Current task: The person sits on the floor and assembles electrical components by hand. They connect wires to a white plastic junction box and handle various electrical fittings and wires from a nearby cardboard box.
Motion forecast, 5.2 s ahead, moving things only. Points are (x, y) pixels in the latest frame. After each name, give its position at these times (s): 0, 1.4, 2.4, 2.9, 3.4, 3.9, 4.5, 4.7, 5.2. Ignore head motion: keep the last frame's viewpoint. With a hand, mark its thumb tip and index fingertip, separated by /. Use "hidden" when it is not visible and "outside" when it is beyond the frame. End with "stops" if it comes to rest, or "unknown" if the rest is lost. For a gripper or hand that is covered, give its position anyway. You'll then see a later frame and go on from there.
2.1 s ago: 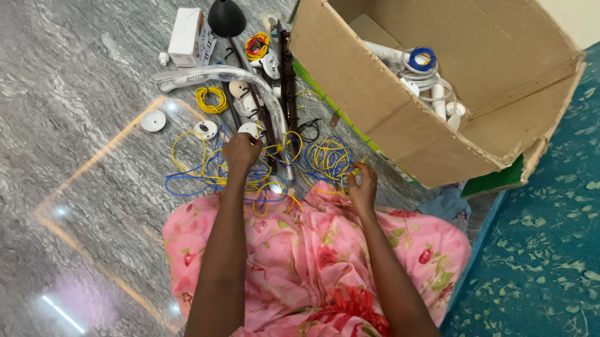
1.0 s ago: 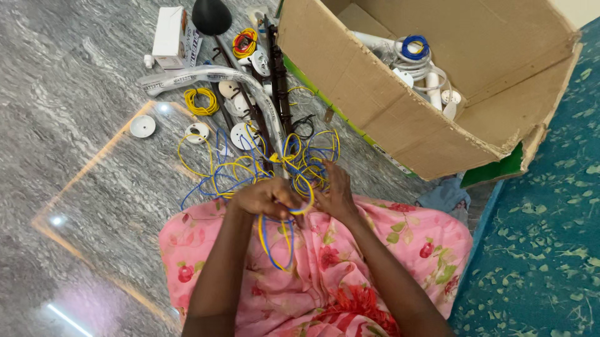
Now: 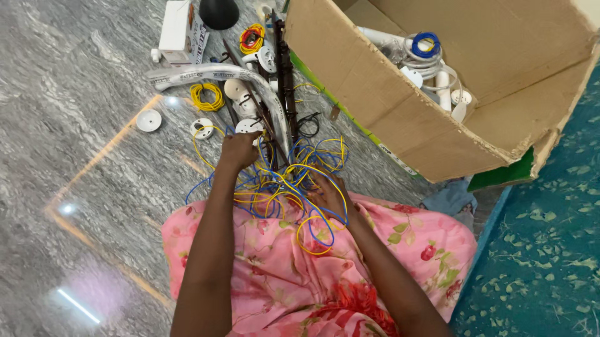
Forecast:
long loose blue wire: (286, 185) (281, 176) (282, 169) (277, 162) (271, 181) (250, 172) (290, 169) (266, 179) (321, 177)
long loose yellow wire: (283, 183) (286, 180) (282, 164) (274, 158) (271, 178) (260, 174) (280, 169) (271, 182) (305, 171)
left hand: (253, 150)/(259, 133) (241, 112)/(242, 109) (262, 166)/(239, 138) (172, 113)/(169, 112) (109, 138)/(114, 133) (149, 119)/(142, 99) (154, 113)/(147, 89) (131, 119)/(124, 96) (102, 128)/(102, 99)
right hand: (310, 196)/(311, 167) (313, 192)/(316, 167) (334, 172)/(357, 151) (370, 163)/(410, 159) outside (299, 192)/(306, 171) (384, 164)/(381, 166) (343, 192)/(342, 188) (422, 171)/(418, 174)

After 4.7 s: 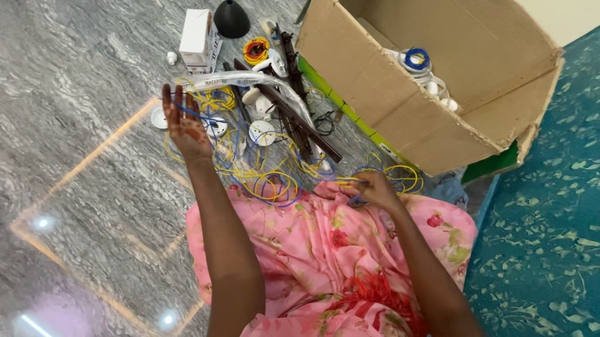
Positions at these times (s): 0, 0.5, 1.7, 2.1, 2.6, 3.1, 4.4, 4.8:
long loose blue wire: (286, 168) (343, 160) (456, 155) (460, 176) (314, 165) (323, 138) (382, 173) (336, 160)
long loose yellow wire: (291, 171) (324, 160) (433, 154) (442, 165) (344, 159) (341, 153) (334, 163) (342, 160)
left hand: (172, 107)/(164, 88) (148, 112)/(148, 88) (286, 169)/(272, 155) (280, 160)/(275, 158) (302, 162)/(307, 163) (239, 118)/(249, 122) (295, 173)/(273, 134) (278, 134)/(274, 127)
right hand: (354, 184)/(352, 182) (429, 156)/(426, 159) (595, 160)/(582, 156) (562, 166)/(561, 169) (320, 188)/(330, 140) (400, 159)/(391, 149) (569, 178)/(574, 174) (473, 160)/(476, 153)

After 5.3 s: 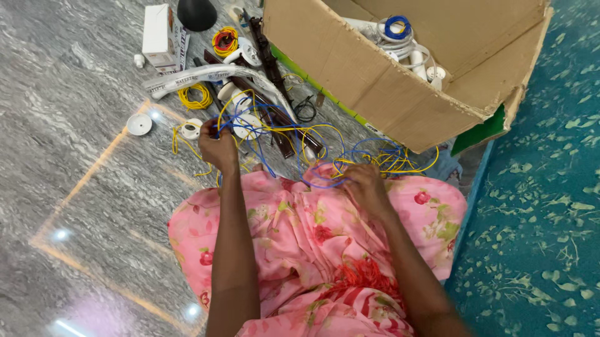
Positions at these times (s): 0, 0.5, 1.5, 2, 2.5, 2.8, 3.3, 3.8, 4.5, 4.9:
long loose blue wire: (309, 150) (371, 147) (351, 180) (365, 181) (356, 187) (346, 189) (337, 192) (335, 198) (324, 206) (330, 215)
long loose yellow wire: (319, 148) (347, 148) (354, 171) stops
left hand: (223, 124)/(217, 122) (342, 138)/(334, 128) (352, 253)/(349, 257) (343, 269)/(342, 272) (340, 286)/(336, 299) (340, 271)/(344, 281) (340, 273)/(353, 271) (329, 274)/(332, 280) (300, 247)/(306, 239) (329, 277)/(338, 281)
right hand: (353, 181)/(348, 176) (507, 180)/(489, 179) (394, 198)/(386, 189) (472, 186)/(474, 181) (460, 180)/(479, 165) (366, 261)/(355, 238) (351, 259)/(345, 255) (360, 247)/(356, 239) (339, 254)/(338, 244) (341, 235)/(334, 229)

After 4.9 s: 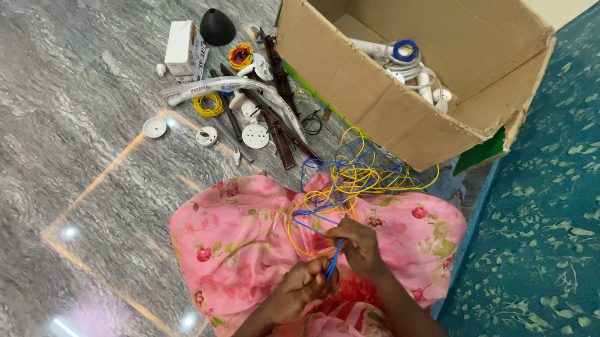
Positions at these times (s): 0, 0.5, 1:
long loose blue wire: (326, 220) (270, 252) (331, 231)
left hand: (320, 277)/(328, 283) (184, 270)/(176, 260) (331, 272)/(326, 266)
right hand: (336, 241)/(329, 234) (295, 275)/(286, 263) (370, 217)/(362, 206)

